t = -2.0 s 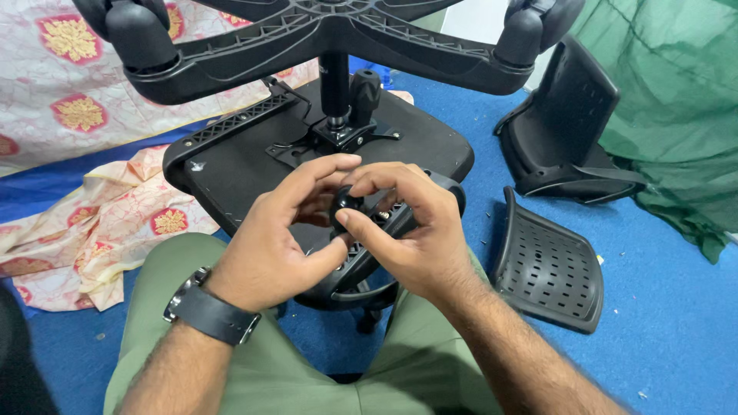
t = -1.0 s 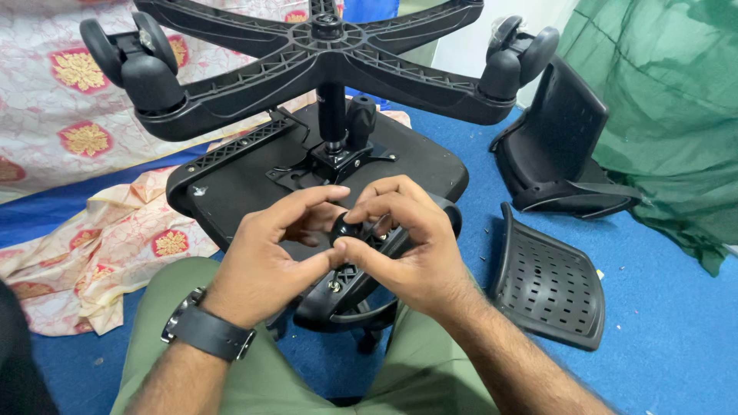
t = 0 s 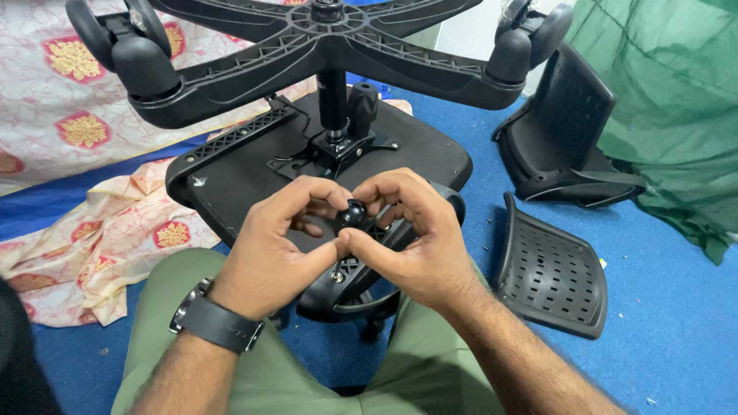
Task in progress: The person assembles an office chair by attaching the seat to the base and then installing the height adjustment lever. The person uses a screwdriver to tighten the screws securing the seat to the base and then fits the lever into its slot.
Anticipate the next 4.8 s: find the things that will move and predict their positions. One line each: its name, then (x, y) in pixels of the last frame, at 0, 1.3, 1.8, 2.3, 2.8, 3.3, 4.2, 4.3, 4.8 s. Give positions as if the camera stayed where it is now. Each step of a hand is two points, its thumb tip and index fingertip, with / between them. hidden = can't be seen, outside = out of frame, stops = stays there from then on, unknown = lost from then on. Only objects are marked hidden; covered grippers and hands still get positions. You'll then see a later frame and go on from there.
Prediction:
black-handled screwdriver: (352, 217) (345, 211) (346, 209) (338, 210) (330, 215) (337, 211) (328, 214) (330, 216) (335, 219)
left hand: (351, 243)/(347, 205) (330, 228)/(344, 187) (354, 232)/(342, 185) (343, 222)/(344, 188) (347, 240)/(330, 198) (342, 233)/(342, 194) (327, 245)/(328, 178) (335, 241)/(324, 168) (335, 240)/(334, 192)
right hand: (345, 240)/(360, 197) (353, 223)/(361, 182) (334, 223)/(352, 185) (327, 222)/(351, 188) (327, 232)/(342, 189) (341, 224)/(363, 172) (328, 232)/(337, 196) (326, 233)/(335, 197) (321, 236)/(329, 201)

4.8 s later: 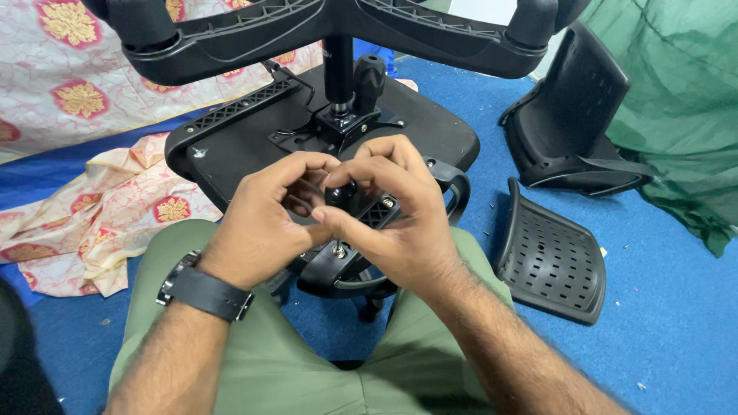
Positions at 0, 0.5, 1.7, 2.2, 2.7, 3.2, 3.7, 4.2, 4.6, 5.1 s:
black-handled screwdriver: (339, 197) (340, 197) (341, 195) (339, 187) (345, 194) (350, 188) (349, 196) (353, 194) (355, 189) (353, 185)
left hand: (339, 219)/(339, 169) (343, 219)/(345, 180) (346, 229)/(347, 182) (342, 229)/(354, 179) (336, 227)/(356, 186) (344, 220)/(352, 175) (347, 217)/(337, 182) (356, 226)/(353, 184) (361, 222)/(352, 176) (355, 228)/(361, 178)
right hand: (324, 215)/(334, 178) (326, 215)/(334, 180) (332, 214)/(337, 176) (335, 209)/(341, 164) (345, 204)/(346, 165) (341, 202)/(353, 161) (336, 210)/(346, 172) (336, 208)/(345, 175) (338, 205)/(354, 169) (345, 205)/(356, 166)

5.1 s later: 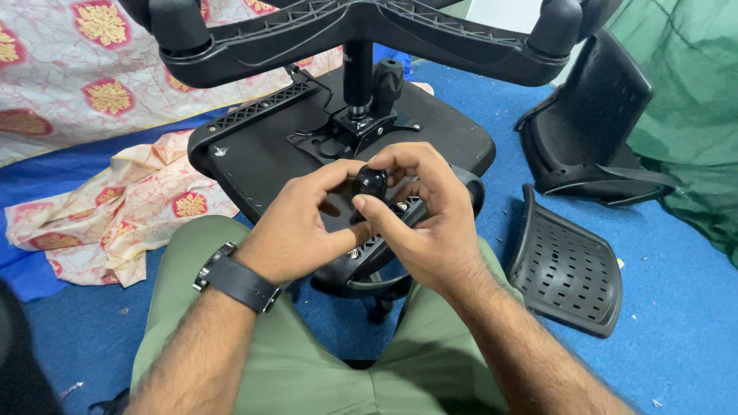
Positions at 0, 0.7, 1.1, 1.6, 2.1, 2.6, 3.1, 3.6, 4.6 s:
black-handled screwdriver: (369, 188) (373, 194) (380, 192) (371, 192) (373, 190) (376, 186) (375, 186) (384, 185) (367, 184)
right hand: (361, 208)/(373, 169) (353, 209)/(371, 174) (359, 203)/(377, 168) (358, 209)/(371, 172) (361, 208)/(373, 167) (374, 201)/(381, 162) (370, 202)/(380, 163) (369, 201)/(385, 158) (361, 203)/(371, 162)

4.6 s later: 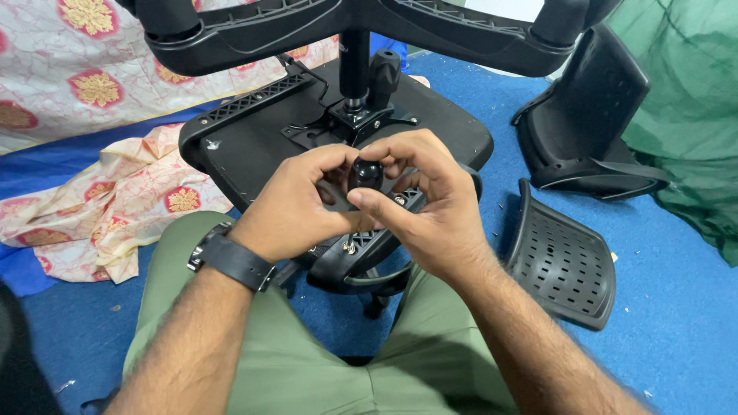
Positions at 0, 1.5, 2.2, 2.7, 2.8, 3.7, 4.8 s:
left hand: (377, 218)/(372, 179) (365, 213)/(370, 175) (365, 226)/(377, 184) (358, 216)/(380, 170) (365, 210)/(374, 166) (367, 210)/(372, 167) (366, 222)/(377, 167)

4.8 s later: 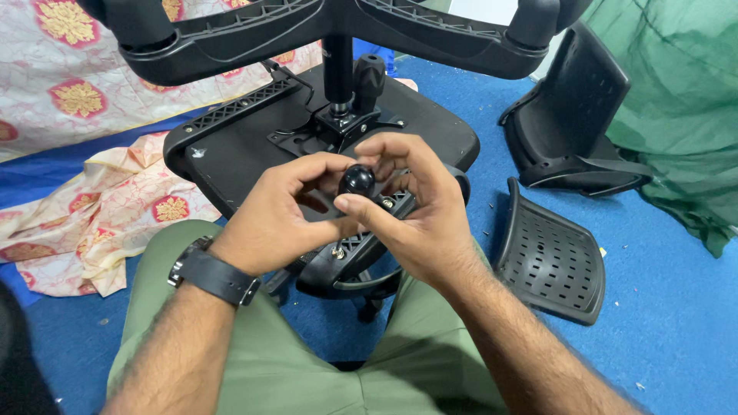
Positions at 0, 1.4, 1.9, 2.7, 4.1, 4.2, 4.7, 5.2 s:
left hand: (354, 226)/(363, 172) (355, 223)/(361, 182) (354, 223)/(365, 178) (358, 221)/(349, 190) (361, 216)/(359, 180) (362, 220)/(363, 190) (359, 228)/(372, 183) (349, 225)/(364, 188)

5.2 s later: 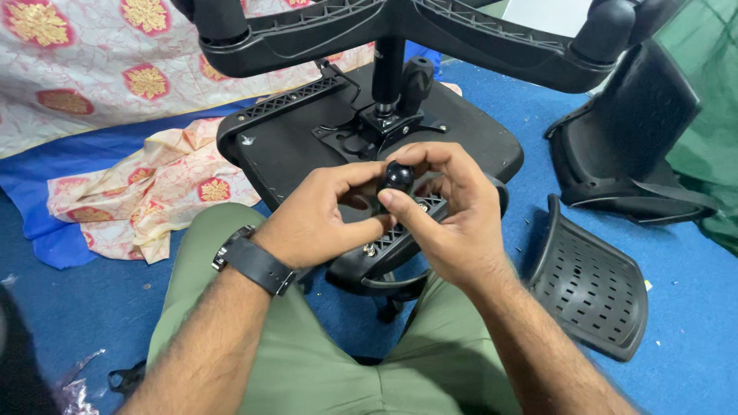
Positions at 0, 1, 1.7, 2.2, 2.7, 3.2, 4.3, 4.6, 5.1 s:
left hand: (390, 225)/(407, 189) (399, 214)/(411, 169) (403, 214)/(393, 180) (398, 208)/(386, 164) (393, 212)/(389, 158) (394, 215)/(392, 138) (401, 210)/(401, 173) (383, 205)/(398, 165) (378, 203)/(392, 164)
right hand: (387, 201)/(403, 164) (400, 192)/(412, 157) (383, 202)/(399, 167) (374, 206)/(385, 171) (377, 198)/(395, 164) (385, 193)/(401, 158) (394, 190)/(405, 159) (394, 183)/(403, 150) (397, 184)/(399, 149)

